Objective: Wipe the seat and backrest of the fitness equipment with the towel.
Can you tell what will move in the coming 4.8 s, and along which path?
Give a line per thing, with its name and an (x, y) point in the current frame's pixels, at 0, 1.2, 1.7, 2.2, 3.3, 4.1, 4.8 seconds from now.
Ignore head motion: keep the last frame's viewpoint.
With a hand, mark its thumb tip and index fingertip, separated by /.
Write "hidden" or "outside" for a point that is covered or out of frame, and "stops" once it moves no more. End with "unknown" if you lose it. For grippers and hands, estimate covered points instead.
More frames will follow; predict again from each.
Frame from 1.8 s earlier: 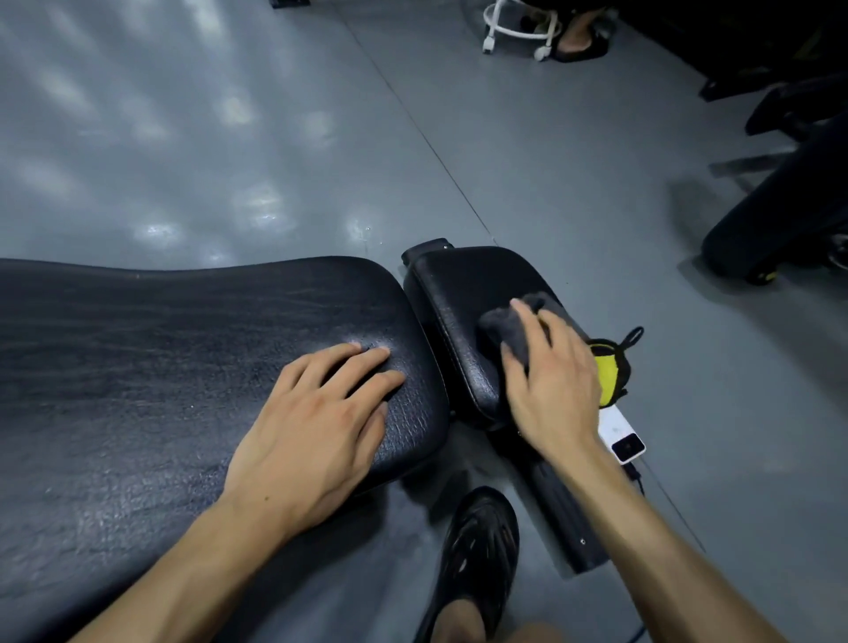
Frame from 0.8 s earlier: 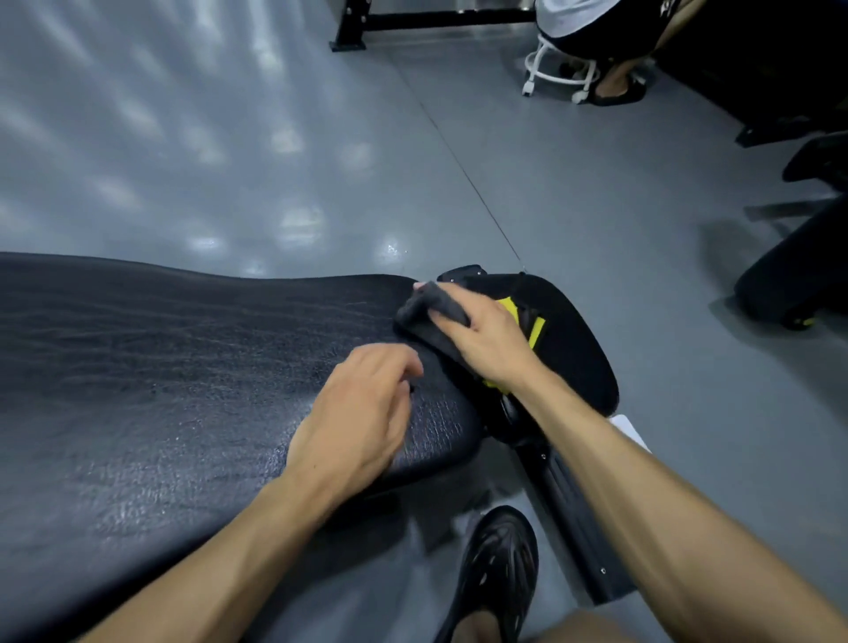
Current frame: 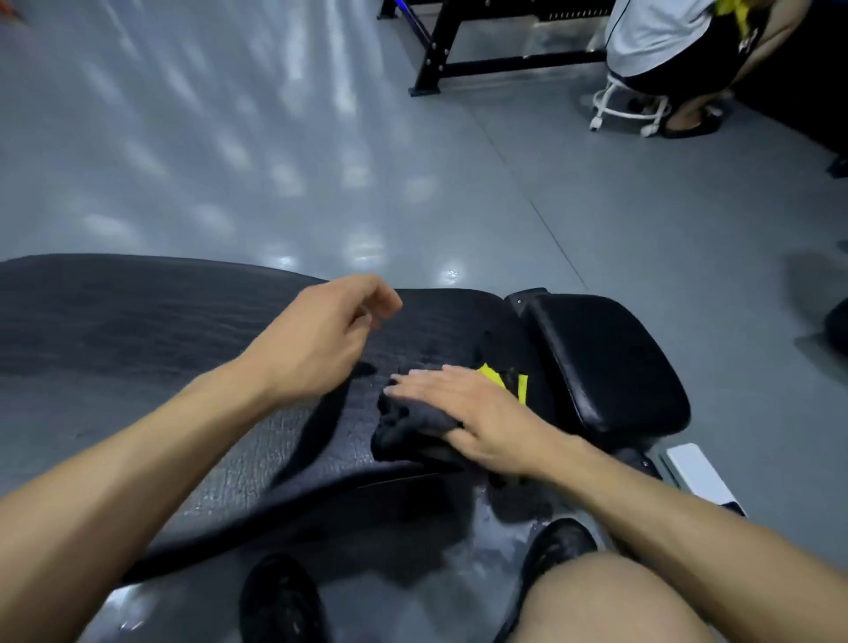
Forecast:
gray and yellow towel: (437, 416) (423, 404) (409, 402) (627, 343) (641, 338) (472, 307) (280, 410)
left hand: (355, 314)/(395, 308) (379, 402)/(345, 401) (395, 376)/(378, 392) (456, 305)/(459, 317) (448, 344)/(460, 346) (269, 339)/(285, 339) (52, 395)/(89, 394)
right hand: (444, 428)/(389, 392) (403, 380)/(422, 362) (390, 426)/(405, 369) (636, 319)/(636, 313) (632, 325)/(660, 317) (436, 296)/(455, 273) (232, 471)/(210, 412)

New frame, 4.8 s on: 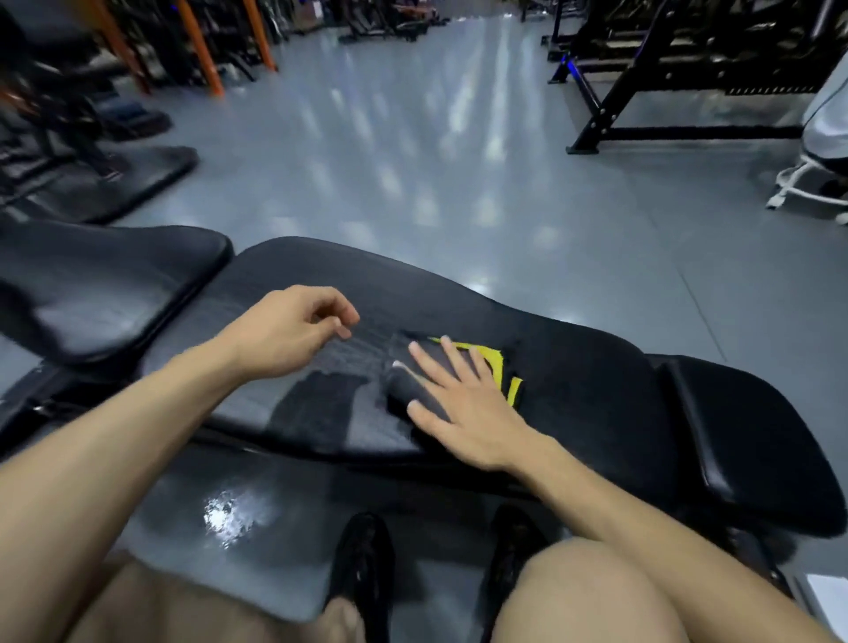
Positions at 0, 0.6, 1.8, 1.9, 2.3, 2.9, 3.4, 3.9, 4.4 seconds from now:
gray and yellow towel: (448, 378) (421, 287) (261, 259) (201, 279) (156, 359) (106, 257) (81, 221) (3, 222) (2, 221)
left hand: (334, 321)/(354, 325) (244, 311)/(266, 315) (101, 259)/(133, 258) (75, 252)/(109, 250) (13, 276)/(54, 273) outside outside outside outside
right hand: (410, 409)/(398, 365) (394, 291)/(405, 266) (213, 253)/(239, 235) (146, 298)/(171, 275) (110, 404)/(99, 361) (51, 284)/(60, 253) (18, 220)/(40, 206) outside outside

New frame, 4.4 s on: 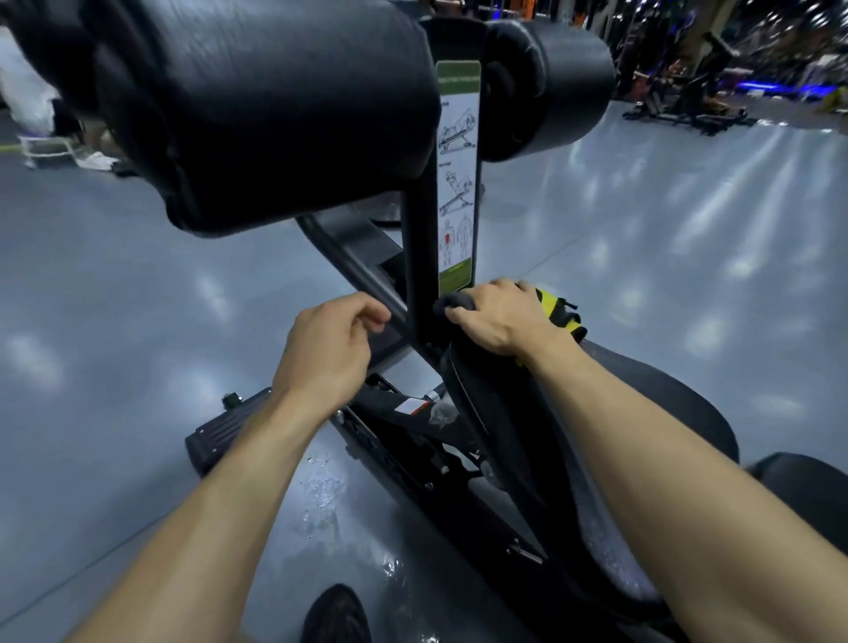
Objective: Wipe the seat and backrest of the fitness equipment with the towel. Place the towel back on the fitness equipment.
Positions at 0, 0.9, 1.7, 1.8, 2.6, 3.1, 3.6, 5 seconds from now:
gray and yellow towel: (517, 309) (734, 495) outside outside (730, 232) hidden hidden outside
left hand: (343, 320)/(386, 318) (670, 438)/(649, 395) outside outside (704, 176)/(683, 206) outside outside outside
right hand: (451, 305)/(445, 306) (801, 367)/(695, 392) outside outside (756, 217)/(750, 196) outside outside outside

